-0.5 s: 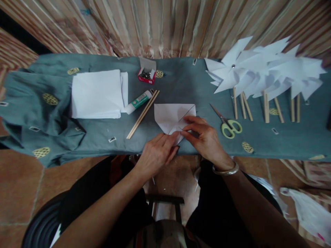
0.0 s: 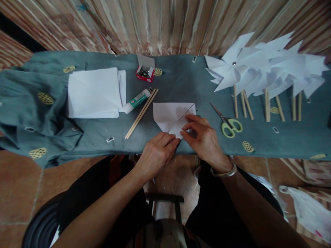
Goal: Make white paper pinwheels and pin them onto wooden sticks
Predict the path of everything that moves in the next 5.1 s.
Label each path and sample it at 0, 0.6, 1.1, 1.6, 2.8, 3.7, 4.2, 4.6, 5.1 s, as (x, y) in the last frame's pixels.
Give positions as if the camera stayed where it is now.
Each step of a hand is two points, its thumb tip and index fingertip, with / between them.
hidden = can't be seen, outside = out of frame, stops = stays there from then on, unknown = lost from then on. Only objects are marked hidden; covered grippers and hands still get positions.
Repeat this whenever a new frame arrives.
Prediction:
white paper pinwheel without a stick: (175, 121) (175, 121) (175, 121) (175, 121) (175, 121) (177, 121) (179, 127) (179, 127) (177, 129)
left hand: (177, 146)/(180, 140) (177, 146)/(180, 142) (177, 146)/(181, 142) (177, 146)/(180, 143) (176, 146)/(178, 146) (173, 144)/(177, 139) (160, 133)/(168, 127) (181, 150)/(183, 145) (172, 148)/(173, 147)
right hand: (183, 131)/(182, 132) (184, 132)/(179, 130) (184, 132)/(176, 129) (184, 133)/(173, 129) (178, 135)/(169, 129) (194, 115)/(189, 103) (201, 128)/(200, 129) (202, 134)/(193, 127) (206, 141)/(190, 131)

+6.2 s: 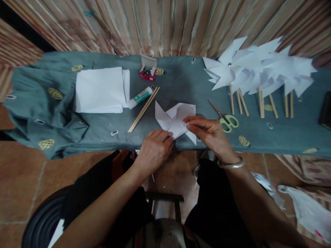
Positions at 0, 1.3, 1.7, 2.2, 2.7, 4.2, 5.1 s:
left hand: (173, 143)/(173, 141) (175, 147)/(178, 141) (175, 146)/(180, 139) (175, 146)/(179, 139) (176, 147)/(181, 140) (175, 148)/(180, 141) (174, 148)/(179, 142)
right hand: (187, 127)/(185, 128) (177, 126)/(175, 127) (177, 126)/(175, 125) (176, 126)/(176, 125) (178, 127)/(177, 126) (183, 130)/(173, 128) (178, 137)/(168, 124)

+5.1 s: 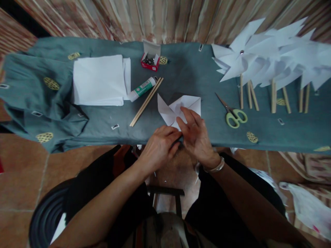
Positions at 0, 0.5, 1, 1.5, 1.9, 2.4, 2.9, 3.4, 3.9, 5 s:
white paper pinwheel without a stick: (177, 114) (177, 115) (180, 115) (182, 115) (182, 117) (184, 116) (181, 115) (179, 113) (180, 113) (178, 111)
left hand: (178, 143)/(182, 137) (177, 141)/(181, 138) (177, 140)/(180, 135) (171, 132)/(176, 127) (165, 127)/(174, 117) (183, 139)/(189, 136) (171, 133)/(175, 134) (182, 133)/(183, 130) stops
right hand: (181, 131)/(172, 118) (180, 132)/(172, 119) (197, 118)/(187, 108) (203, 105)/(198, 95) (209, 118)/(207, 109) (214, 120)/(212, 113) (212, 128)/(199, 122) (209, 130)/(195, 123) (200, 127)/(194, 121) (187, 118)/(184, 119)

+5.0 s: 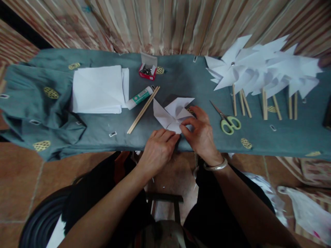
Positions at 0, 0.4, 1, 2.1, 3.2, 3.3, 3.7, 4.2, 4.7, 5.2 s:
right hand: (183, 125)/(181, 126) (183, 125)/(181, 125) (182, 124)/(180, 126) (183, 129)/(178, 130) (185, 130)/(174, 123) (185, 130)/(175, 122) (184, 131)/(172, 120) (180, 133)/(171, 120) (183, 130)/(172, 120) (187, 127)/(174, 118)

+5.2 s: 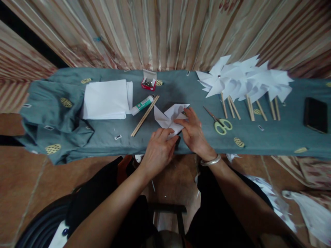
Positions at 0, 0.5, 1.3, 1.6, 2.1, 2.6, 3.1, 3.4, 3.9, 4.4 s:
left hand: (174, 143)/(178, 138) (166, 137)/(170, 132) (158, 125)/(162, 121) stops

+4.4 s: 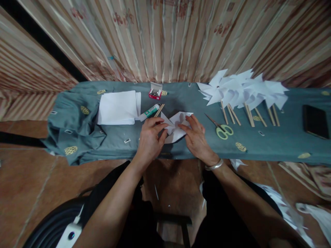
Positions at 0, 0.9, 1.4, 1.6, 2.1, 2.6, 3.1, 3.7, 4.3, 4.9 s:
wooden stick: (157, 116) (157, 116) (157, 116) (157, 116) (157, 116) (157, 116) (157, 116) (148, 117) (148, 118) (146, 119)
left hand: (166, 129)/(169, 126) (167, 130)/(171, 128) (167, 131)/(170, 128) (167, 131)/(170, 128) (155, 128)/(159, 124) (151, 125)/(155, 121) (148, 118)/(152, 115) (148, 115)/(153, 112) (148, 116)/(153, 112) (145, 117)/(150, 113)
right hand: (188, 134)/(177, 125) (187, 135)/(177, 126) (184, 135)/(174, 128) (183, 135)/(174, 128) (184, 135)/(174, 127) (185, 129)/(177, 120) (188, 106)/(181, 103) (156, 91)/(155, 95) (153, 94)/(154, 95) (153, 92)/(152, 94)

